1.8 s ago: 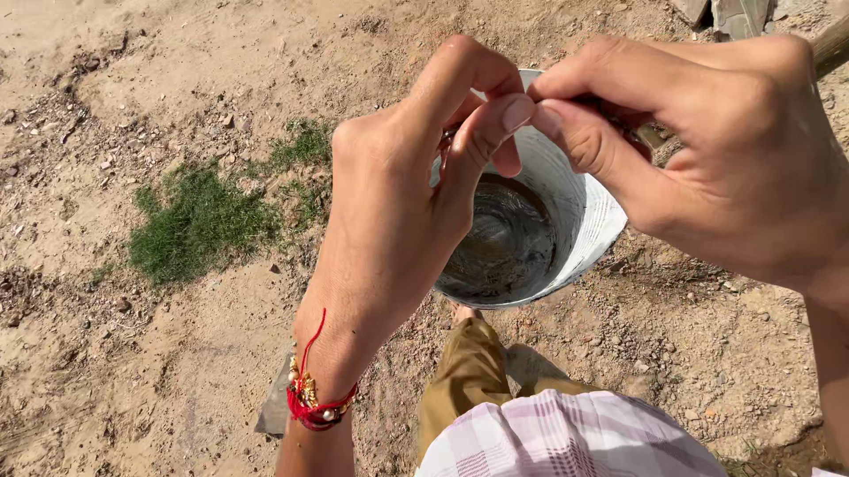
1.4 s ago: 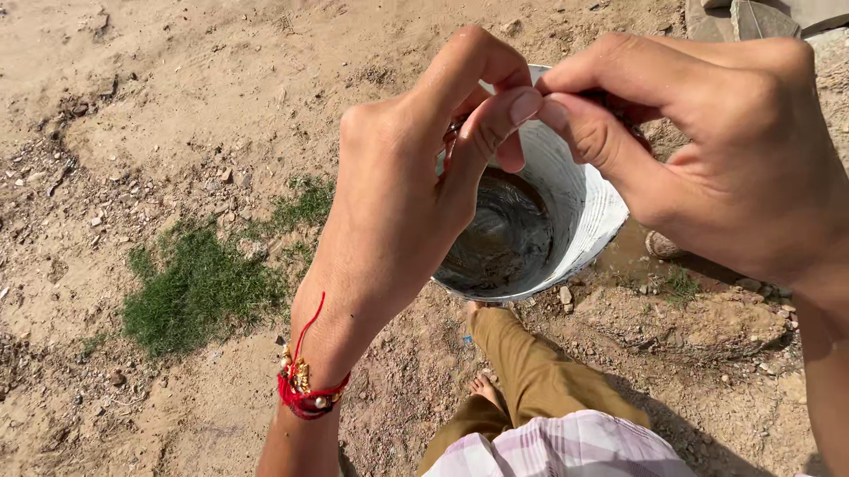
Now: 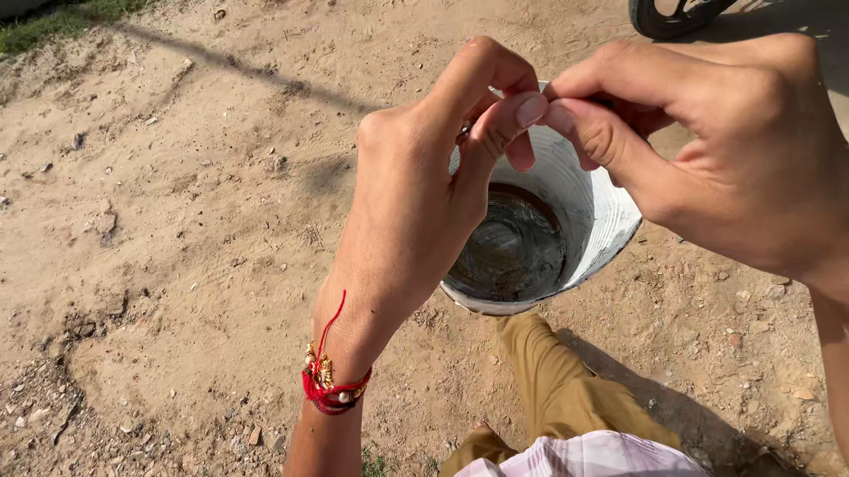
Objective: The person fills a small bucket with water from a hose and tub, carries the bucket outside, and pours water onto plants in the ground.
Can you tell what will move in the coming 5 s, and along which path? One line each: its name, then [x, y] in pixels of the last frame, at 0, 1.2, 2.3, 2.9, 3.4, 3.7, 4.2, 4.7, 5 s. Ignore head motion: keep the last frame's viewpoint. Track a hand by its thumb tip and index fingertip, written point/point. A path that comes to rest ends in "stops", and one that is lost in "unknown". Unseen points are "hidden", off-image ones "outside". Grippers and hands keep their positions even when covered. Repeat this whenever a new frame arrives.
small white bucket with wire handle: [533, 212] outside outside outside outside outside outside outside outside
left hand: [546, 79]/[533, 80] outside outside outside outside outside outside outside outside
right hand: [548, 109]/[546, 91] outside outside outside outside outside outside outside outside

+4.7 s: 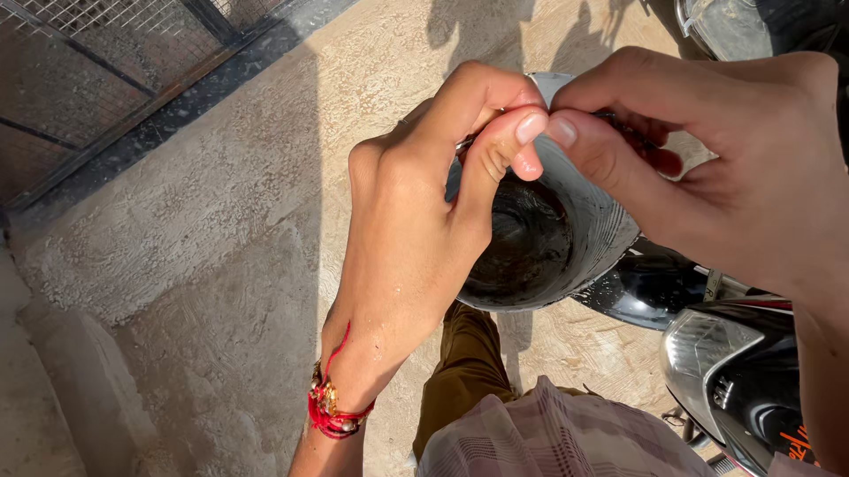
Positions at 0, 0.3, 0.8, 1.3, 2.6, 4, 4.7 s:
small white bucket with wire handle: [537, 205] outside outside outside outside outside outside
left hand: [534, 122]/[530, 114] outside outside outside outside outside outside
right hand: [561, 138]/[562, 126] outside outside outside outside outside outside

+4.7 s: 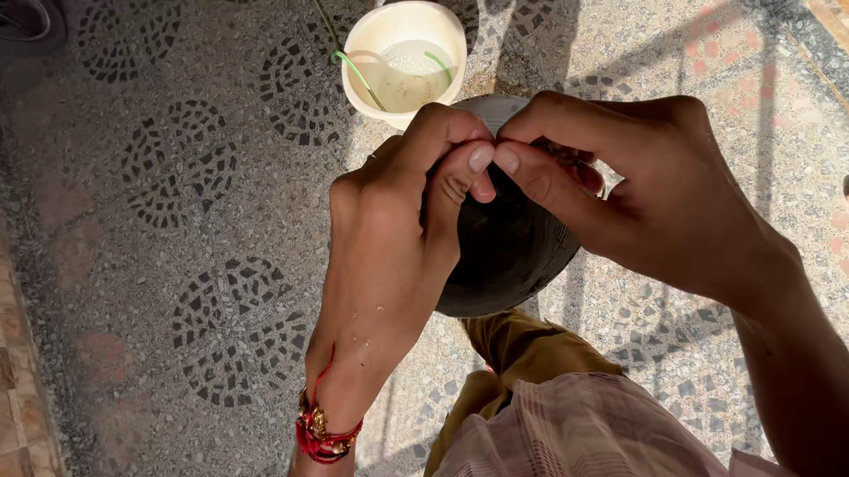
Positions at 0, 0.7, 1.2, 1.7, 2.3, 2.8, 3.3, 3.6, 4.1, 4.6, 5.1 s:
small white bucket with wire handle: [500, 219] outside outside [443, 40] [397, 35] [411, 62] [393, 79] [395, 70] [401, 84] [410, 97] [425, 89]
left hand: [474, 156]/[477, 144] outside outside [429, 31]/[437, 31] [370, 8]/[375, 35] [379, 57]/[380, 72] [375, 60]/[365, 67] [384, 64]/[380, 54] [392, 85]/[394, 66] [396, 106]/[401, 83] [407, 113]/[406, 85]
right hand: [505, 170]/[507, 163] outside outside [427, 46]/[433, 50] [392, 13]/[392, 10] [406, 34]/[407, 32] [400, 64]/[410, 79] [405, 62]/[410, 72] [416, 78]/[427, 87] [423, 89]/[433, 95] [439, 89]/[448, 88]

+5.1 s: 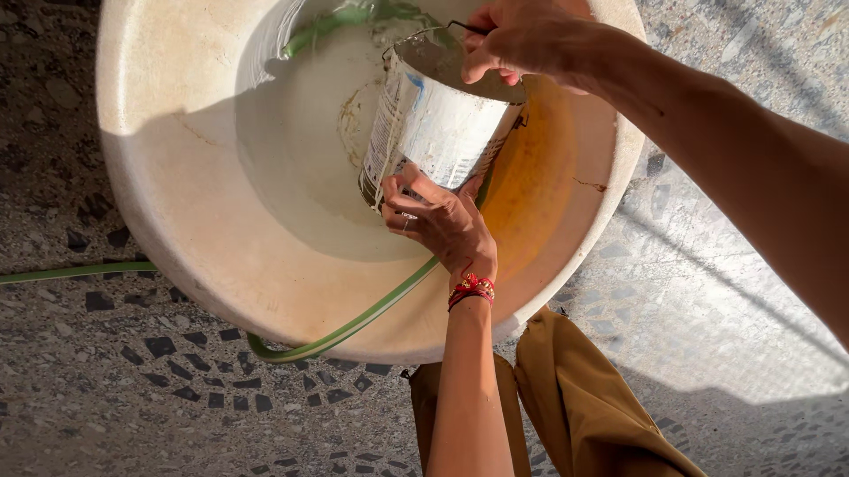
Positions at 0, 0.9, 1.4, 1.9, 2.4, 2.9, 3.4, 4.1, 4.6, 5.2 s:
left hand: [464, 189]/[409, 173] [413, 153]/[415, 135] unknown
right hand: [466, 78]/[497, 51] [495, 163]/[468, 178] unknown

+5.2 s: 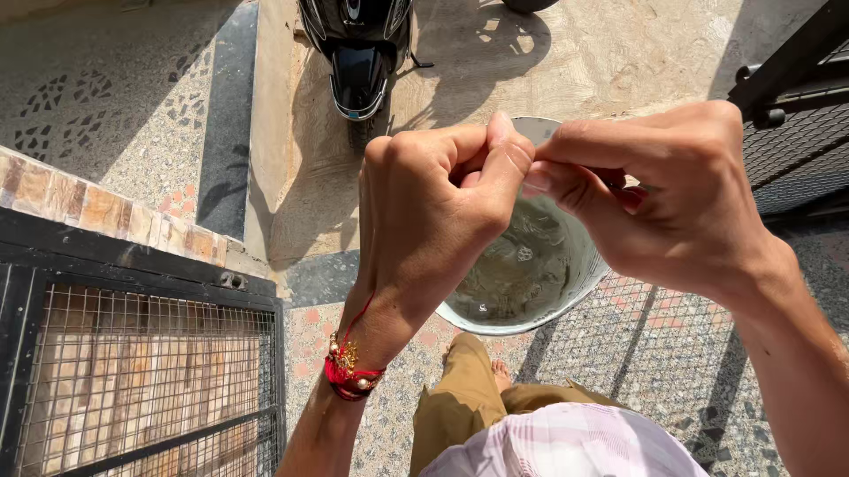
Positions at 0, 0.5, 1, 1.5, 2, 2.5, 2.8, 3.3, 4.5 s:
small white bucket with wire handle: [517, 229] outside outside outside outside outside outside outside outside
left hand: [515, 116]/[509, 164] outside outside outside outside outside outside outside outside
right hand: [530, 173]/[540, 180] outside outside outside outside outside outside outside outside

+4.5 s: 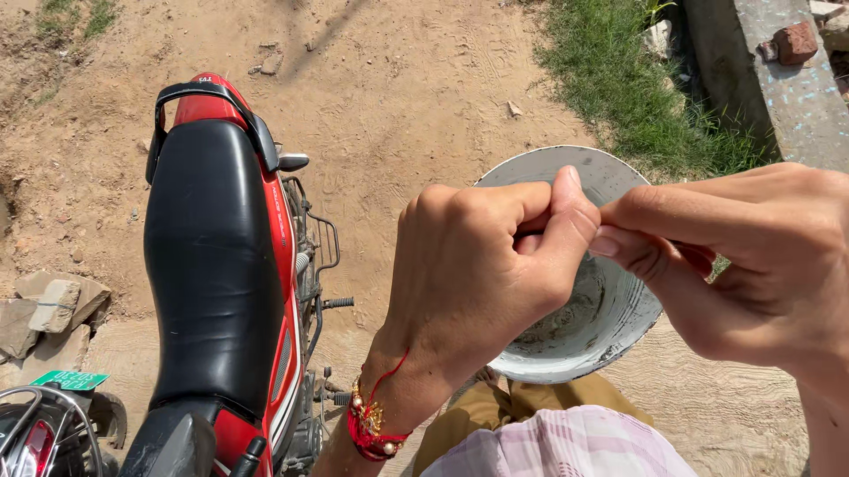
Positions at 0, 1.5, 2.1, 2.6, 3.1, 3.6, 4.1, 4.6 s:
small white bucket with wire handle: [562, 268] outside outside outside outside outside outside outside
left hand: [586, 177]/[551, 244] outside outside outside outside outside outside outside
right hand: [605, 232]/[610, 233] outside outside outside outside outside outside outside

